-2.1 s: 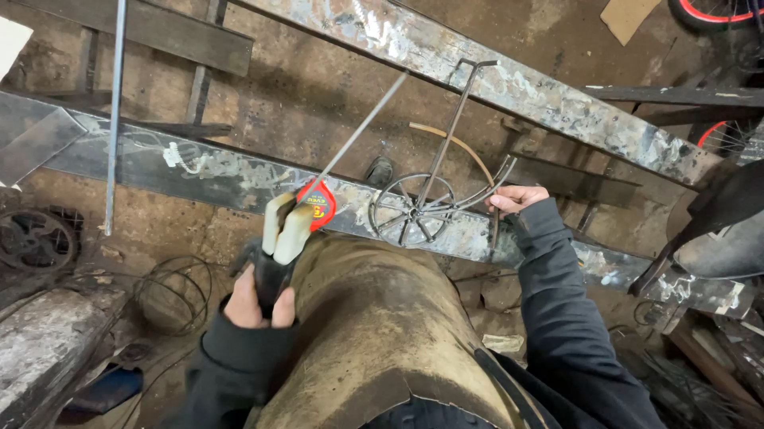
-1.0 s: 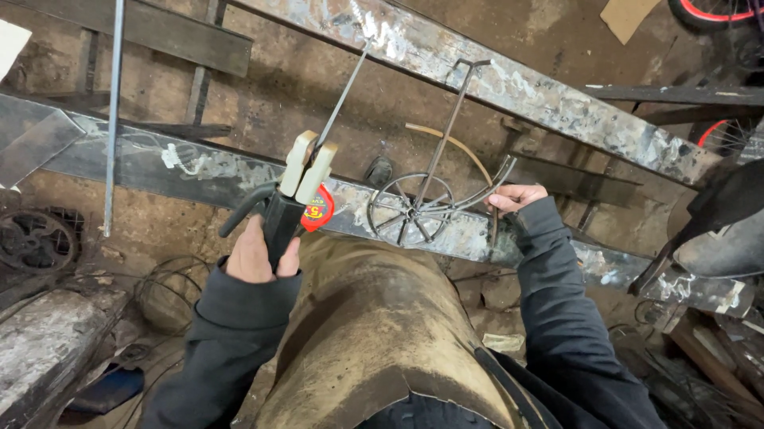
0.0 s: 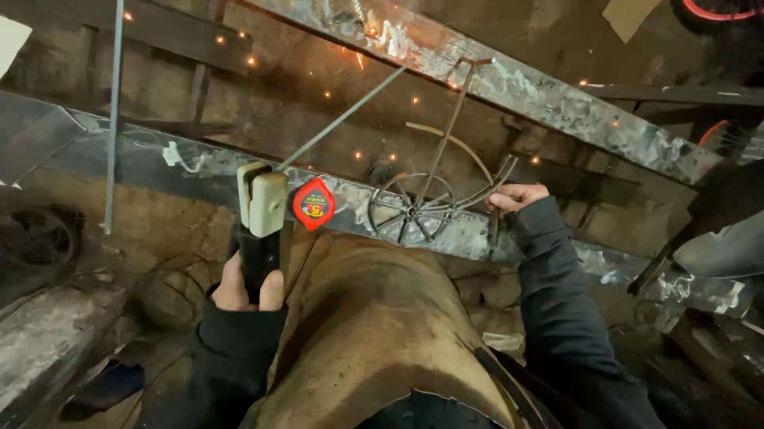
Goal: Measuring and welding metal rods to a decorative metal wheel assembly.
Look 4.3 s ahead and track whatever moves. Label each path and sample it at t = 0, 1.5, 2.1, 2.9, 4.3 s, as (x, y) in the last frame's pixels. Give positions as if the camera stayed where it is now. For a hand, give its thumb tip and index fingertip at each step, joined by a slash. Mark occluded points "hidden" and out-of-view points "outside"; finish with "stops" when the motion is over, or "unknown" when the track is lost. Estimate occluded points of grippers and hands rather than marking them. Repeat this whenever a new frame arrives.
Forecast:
welding electrode holder with electrode: (261, 232) (272, 255) (277, 252) (274, 255) (263, 254)
left hand: (276, 275)/(251, 243) (285, 302)/(271, 274) (286, 301)/(274, 272) (284, 299)/(270, 270) (269, 293)/(258, 268)

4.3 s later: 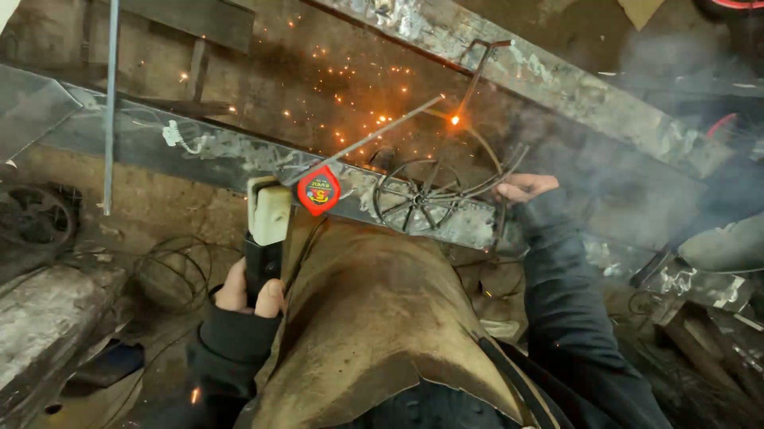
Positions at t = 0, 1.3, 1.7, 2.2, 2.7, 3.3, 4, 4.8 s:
welding electrode holder with electrode: (265, 238) (236, 132) (232, 144) (237, 112) stops
decorative metal wheel and rod assembly: (421, 192) (409, 190) (403, 190) (410, 185) (413, 188) (430, 159) (424, 153) (444, 173)
left hand: (273, 283)/(263, 258) (243, 168)/(212, 147) (235, 178)/(209, 170) (376, 175)/(369, 176) (381, 135)/(385, 132) (441, 82)/(444, 88) (426, 82)/(428, 88) (418, 223)/(421, 200)
right hand: (500, 184)/(497, 186) (495, 178)/(491, 156) (486, 164)/(478, 154) (494, 167)/(486, 154) (490, 237)/(484, 219) (453, 242)/(453, 224) (452, 239)/(452, 225) (455, 224)/(457, 204)

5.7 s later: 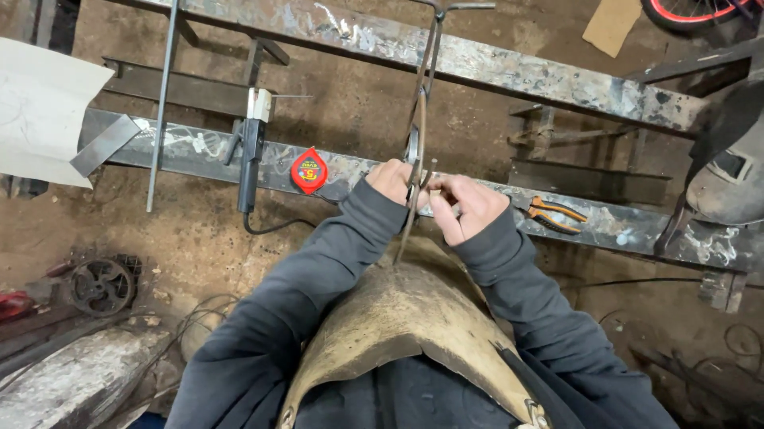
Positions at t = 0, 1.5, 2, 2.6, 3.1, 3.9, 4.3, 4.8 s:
decorative metal wheel and rod assembly: (415, 149) (417, 122) (419, 120) (419, 121) (428, 113) (418, 181) (419, 186) (424, 148)
left hand: (425, 193)/(424, 192) (452, 123)/(448, 162) (474, 140)/(459, 170) (476, 144)/(457, 175) (465, 130)/(454, 161) (428, 154)/(447, 135) (425, 167)/(445, 151) (428, 183)/(444, 169)
right hand: (434, 196)/(435, 185) (420, 219)/(405, 260) (421, 221)/(405, 263) (419, 223)/(403, 263) (418, 218)/(394, 251) (410, 230)/(421, 241) (410, 240)/(427, 240) (407, 208)/(437, 204)

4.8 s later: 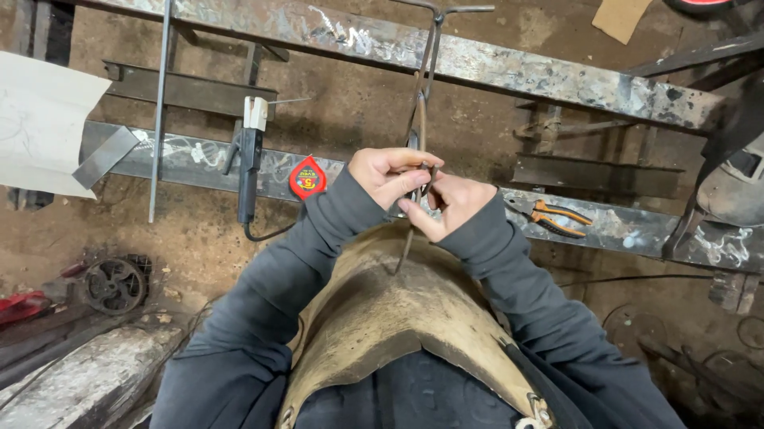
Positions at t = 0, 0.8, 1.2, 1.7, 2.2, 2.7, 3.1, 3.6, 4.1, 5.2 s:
decorative metal wheel and rod assembly: (418, 143) (390, 152) (381, 157) (408, 167) (448, 164) (439, 180) (428, 185) (429, 189) (448, 185) (448, 185)
red tape measure: (308, 179) (308, 179) (308, 179) (308, 179) (308, 179) (308, 179) (308, 179) (293, 159) (311, 199) (333, 200)
left hand: (423, 179)/(438, 164) (381, 180)/(368, 165) (334, 154)/(328, 122) (299, 137)/(306, 114) (337, 161)/(347, 154) (355, 168)/(357, 159) (347, 165)/(350, 162) (303, 194)/(283, 156) (316, 237)/(313, 189) (315, 218)/(325, 211)
right hand: (402, 204)/(432, 199) (383, 234)/(412, 224) (411, 189)/(430, 163) (444, 122)/(432, 148) (502, 134)/(486, 148) (476, 159)/(466, 172) (461, 170)/(463, 173) (468, 176)/(478, 167) (394, 239)/(396, 228) (420, 222)/(416, 234)

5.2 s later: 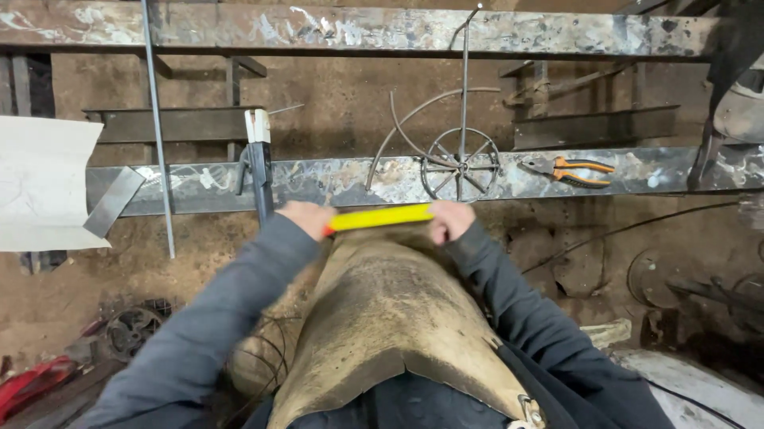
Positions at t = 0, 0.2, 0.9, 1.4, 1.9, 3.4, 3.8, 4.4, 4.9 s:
red tape measure: (322, 226) (303, 193) (315, 184) (305, 173) (275, 172) (292, 193) (294, 192) stops
left hand: (325, 227)/(333, 217) (301, 208)/(311, 196) (320, 198)/(326, 191) (314, 193)/(324, 180) (278, 189)/(286, 180) (297, 206)/(304, 197) (299, 204)/(304, 197) (303, 211)/(308, 202) (299, 212)/(306, 203)
right hand: (431, 208)/(430, 221) (447, 207)/(451, 215) (443, 216)/(450, 213) (440, 217)/(450, 214) (441, 216)/(451, 214) (444, 212)/(456, 207) stops

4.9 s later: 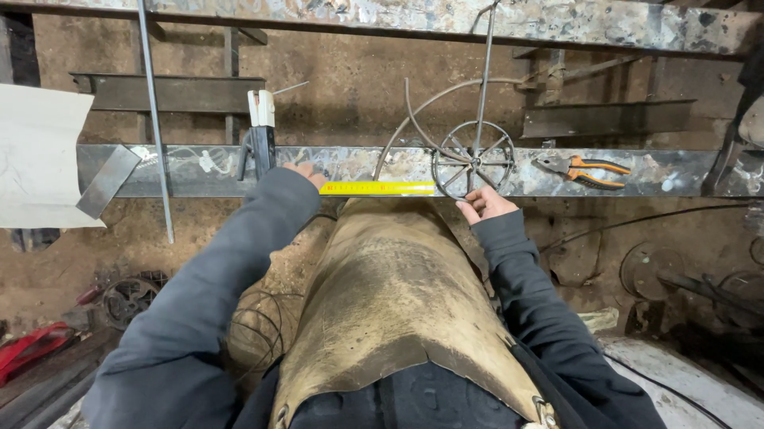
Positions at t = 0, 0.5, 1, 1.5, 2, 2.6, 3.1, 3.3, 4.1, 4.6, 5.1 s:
decorative metal wheel and rod assembly: (473, 157) (473, 157) (475, 146) (476, 145) (476, 144) (474, 144) (479, 145) (478, 145) stops
red tape measure: (314, 185) (306, 241) (305, 244) (282, 133) (361, 35) (374, 38) (319, 120) (311, 157) (347, 157) (360, 163) (362, 160)
left hand: (309, 195)/(316, 186) (308, 247)/(312, 241) (303, 253)/(308, 246) (280, 154)/(299, 146) (356, 77)/(367, 80) (357, 76)/(377, 81) (315, 133)/(323, 126) (308, 168)/(317, 157) (340, 173)/(355, 152) (359, 171)/(364, 162) (363, 169)/(369, 158)
right hand: (459, 204)/(473, 198) (475, 196)/(494, 186) (475, 192)/(483, 187) (479, 193)/(484, 186) stops

